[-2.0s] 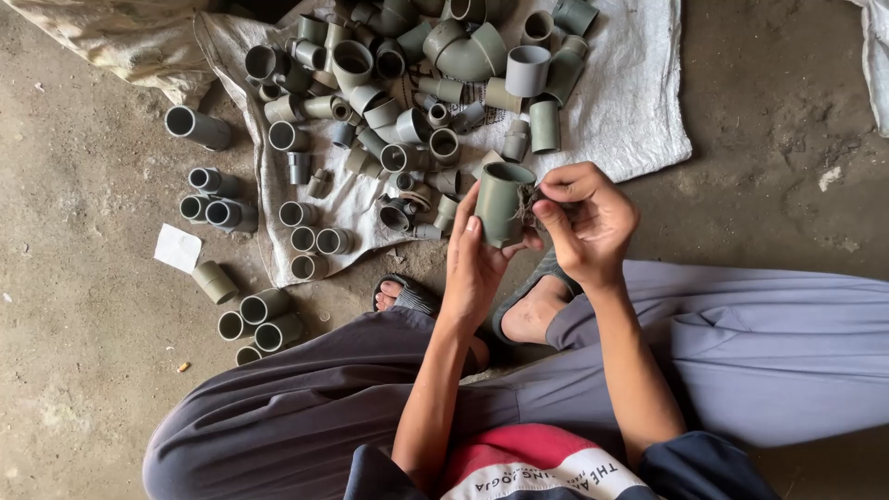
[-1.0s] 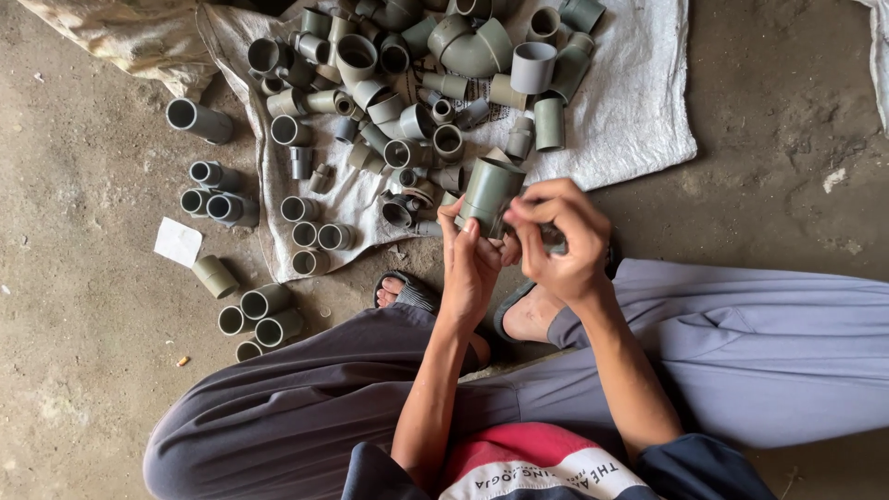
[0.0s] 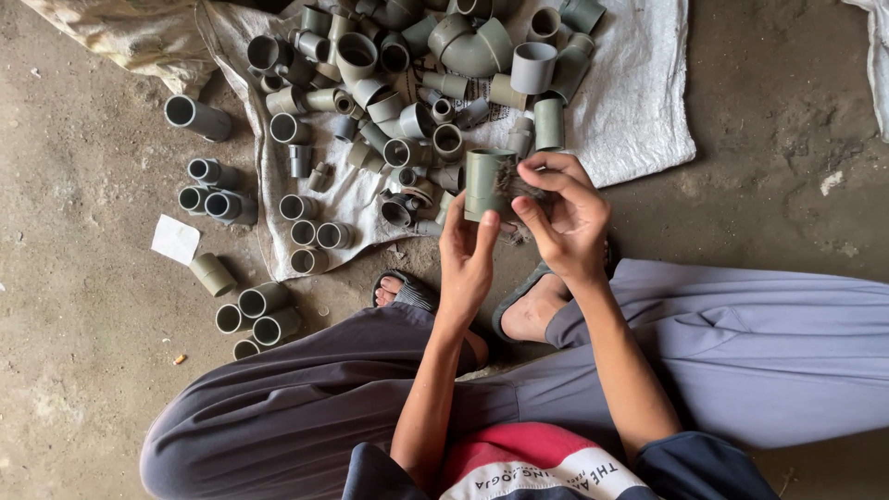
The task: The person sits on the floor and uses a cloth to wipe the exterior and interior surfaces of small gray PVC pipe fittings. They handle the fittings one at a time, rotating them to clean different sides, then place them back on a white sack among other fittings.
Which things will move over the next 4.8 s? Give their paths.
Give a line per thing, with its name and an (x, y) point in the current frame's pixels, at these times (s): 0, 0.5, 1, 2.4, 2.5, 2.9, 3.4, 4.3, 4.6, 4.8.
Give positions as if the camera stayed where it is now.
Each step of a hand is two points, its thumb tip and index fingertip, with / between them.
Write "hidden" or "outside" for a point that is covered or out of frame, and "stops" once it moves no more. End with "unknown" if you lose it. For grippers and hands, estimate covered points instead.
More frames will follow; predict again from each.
gray-green threaded PVC adapter: (489, 186) (464, 180) (468, 185) (454, 193) (444, 195) (448, 194) (458, 210) (455, 197) stops
dirty gray-brown cloth: (531, 196) (504, 215) (519, 216) (508, 226) (501, 228) (510, 217) (487, 255) stops
left hand: (488, 213)/(480, 182) (455, 213)/(468, 186) (451, 213)/(487, 189) (427, 212)/(407, 183) (430, 208)/(412, 180) (440, 211)/(409, 170) (430, 218)/(425, 180) (447, 211)/(425, 178) (454, 214)/(430, 182) (450, 216)/(429, 185)
right hand: (512, 197)/(518, 173) (485, 213)/(483, 190) (506, 216)/(513, 200) (487, 223)/(481, 210) (477, 212)/(471, 202) (467, 222)/(463, 221) (471, 243)/(473, 250) (473, 231)/(482, 219) (470, 228)/(462, 229) (469, 235)/(457, 240)

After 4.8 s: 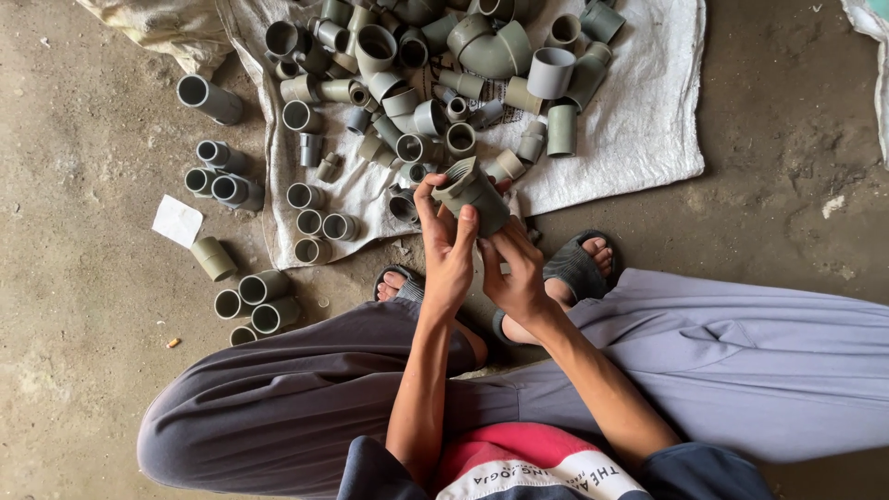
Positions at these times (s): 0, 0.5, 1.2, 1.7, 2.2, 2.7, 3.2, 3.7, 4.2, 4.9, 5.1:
gray-green threaded PVC adapter: (472, 196) (482, 184) (483, 192) (485, 236) (493, 211) (484, 195) (481, 194) (489, 177) (491, 190) (449, 182) (442, 187)
dirty gray-brown cloth: (503, 253) (495, 245) (495, 254) (489, 273) (497, 268) (498, 258) (497, 255) (498, 246) (501, 264) (513, 230) (533, 227)
left hand: (466, 212)/(446, 180) (480, 206)/(434, 141) (507, 229)/(442, 157) (479, 244)/(460, 188) (504, 251)/(481, 211) (504, 220)/(479, 186) (500, 212)/(471, 193) (501, 224)/(467, 193) (486, 220)/(482, 207) (458, 218)/(438, 189) (426, 217)/(429, 179)
right hand: (484, 233)/(471, 237) (496, 228)/(484, 214) (505, 239)/(496, 225) (492, 279)/(487, 268) (507, 257)/(501, 253) (502, 240)/(493, 242) (496, 239)/(480, 239) (506, 235)/(492, 219) (507, 255)/(496, 227) (552, 236)/(537, 195) (571, 229)/(562, 182)

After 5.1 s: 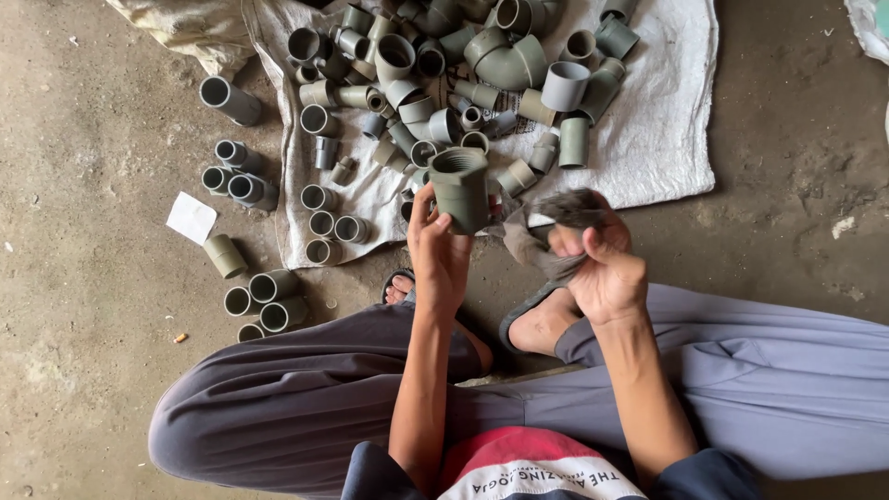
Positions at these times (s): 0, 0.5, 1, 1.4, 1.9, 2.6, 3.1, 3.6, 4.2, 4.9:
gray-green threaded PVC adapter: (460, 190) (490, 219) (472, 206) (484, 207) (491, 203) (507, 198) stops
dirty gray-brown cloth: (547, 233) (552, 232) (524, 248) (526, 256) (511, 257) (515, 261) (516, 268) (513, 260) (520, 255) (522, 254)
left hand: (444, 219)/(447, 182) (458, 212)/(463, 168) (445, 205)/(436, 166) (469, 220)/(442, 165) (469, 213)/(451, 172) (513, 234)/(461, 179) (499, 235)/(499, 188) (520, 219)/(476, 169) (519, 216)/(495, 191) (522, 231)/(465, 168)
right hand: (585, 236)/(577, 190) (568, 228)/(574, 209) (510, 234)/(504, 234) (508, 237)/(501, 243) (508, 236)/(499, 245) (523, 239)/(517, 235) (512, 246)/(504, 241) (519, 233)/(508, 241) (511, 234)/(501, 245) (531, 229)/(508, 235)

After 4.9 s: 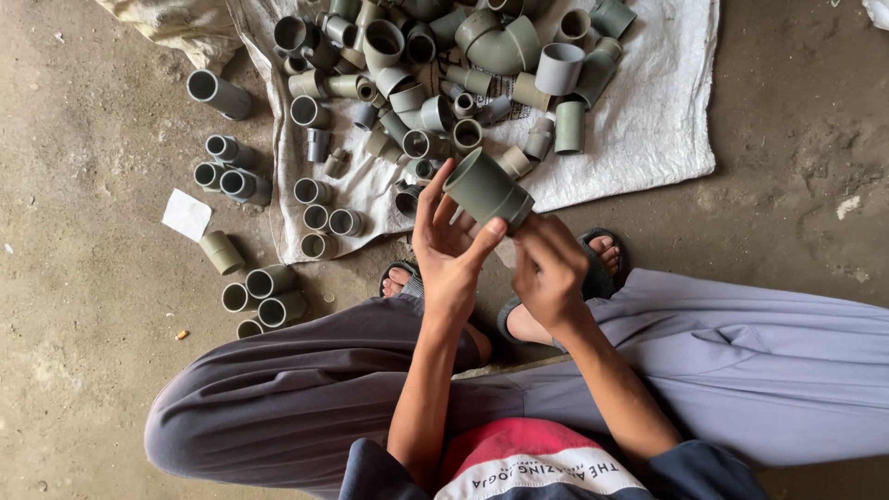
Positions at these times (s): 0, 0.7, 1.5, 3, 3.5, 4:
gray-green threaded PVC adapter: (488, 192) (473, 212) (463, 199) (454, 189) (490, 199) (488, 196)
dirty gray-brown cloth: (511, 247) (509, 266) (503, 244) (514, 258) (536, 237) (542, 235)
left hand: (509, 224)/(450, 160) (478, 260)/(446, 167) (456, 239)/(454, 172) (453, 224)/(417, 156) (485, 220)/(468, 157) (500, 211)/(459, 170)
right hand: (519, 221)/(496, 228) (518, 247)/(512, 233) (523, 247)/(496, 237) (534, 249)/(519, 233) (529, 216)/(537, 197) (535, 197)/(537, 191)

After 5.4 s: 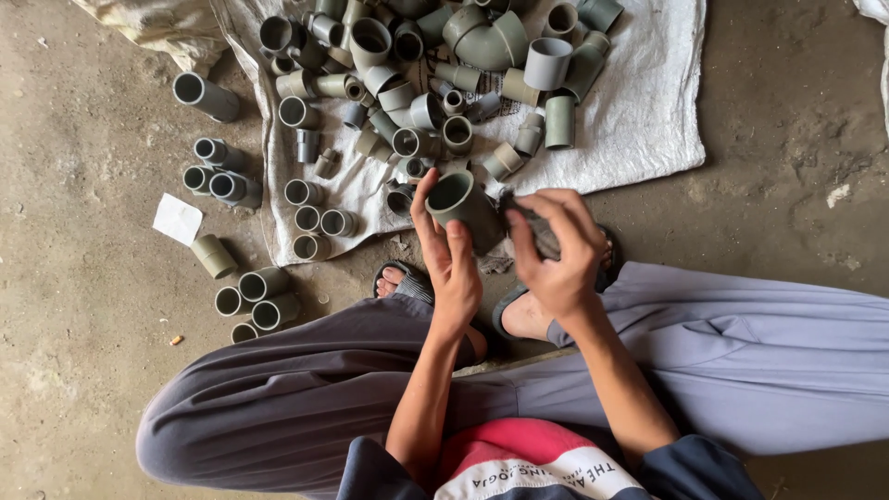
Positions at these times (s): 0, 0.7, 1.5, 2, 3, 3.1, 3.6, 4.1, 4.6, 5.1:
gray-green threaded PVC adapter: (464, 210) (458, 200) (471, 205) (475, 182) (469, 184) (469, 183) (466, 184) (475, 176) stops
dirty gray-brown cloth: (528, 233) (542, 234) (533, 222) (525, 217) (517, 222) (518, 221) (528, 216) (527, 220) (529, 211) (536, 224)
left hand: (451, 223)/(429, 176) (445, 215)/(416, 167) (441, 209)/(425, 159) (474, 200)/(462, 180) (448, 200)/(458, 177) (446, 197)/(457, 174) (439, 197)/(457, 170) (482, 202)/(452, 162) (456, 204)/(459, 182) (451, 206)/(464, 179)
right hand: (514, 211)/(518, 202) (559, 195)/(564, 185) (517, 196)/(512, 187) (505, 197)/(514, 186) (497, 198)/(496, 194) (498, 196)/(495, 193) (508, 191)/(505, 187) (510, 200)/(512, 190) (522, 190)/(520, 186) (519, 202)/(519, 197)

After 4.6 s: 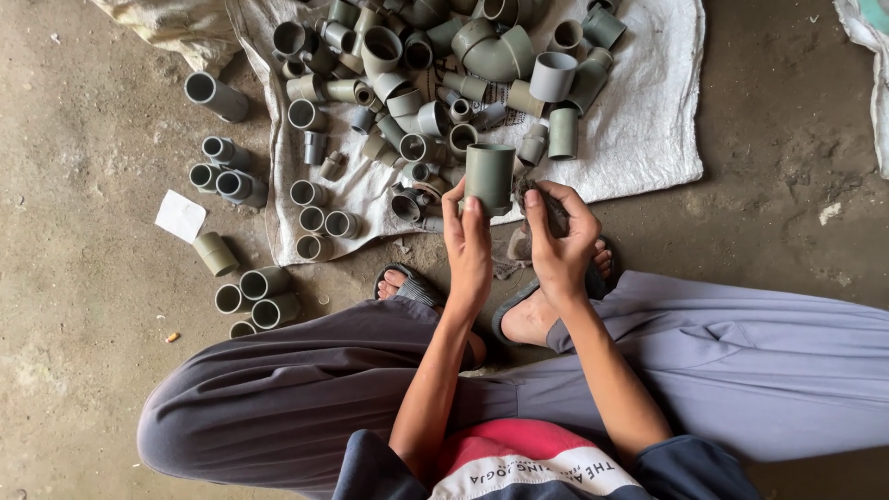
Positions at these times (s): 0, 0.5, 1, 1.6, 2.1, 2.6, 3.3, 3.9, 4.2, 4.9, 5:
dirty gray-brown cloth: (538, 214) (544, 226) (538, 221) (546, 217) (544, 217) (554, 219) (534, 238) (539, 221) (542, 218) (546, 218) (540, 229)
left hand: (465, 206)/(468, 185) (460, 207)/(474, 182) (454, 200)/(479, 175) (483, 209)/(469, 182) (498, 205)/(453, 160) (486, 207)/(461, 166) (492, 213)/(465, 168) (464, 207)/(480, 180) (474, 209)/(482, 177) (467, 209)/(473, 172) (472, 209)/(462, 167)
right hand: (531, 193)/(529, 190) (529, 204)/(529, 199) (529, 197)/(524, 195) (550, 194)/(546, 190) (532, 191)/(531, 189) (545, 194)/(540, 196) (513, 216)/(521, 209) (531, 200)/(527, 194) (525, 193)/(524, 192) (544, 195)/(540, 191) (538, 207)/(539, 199)

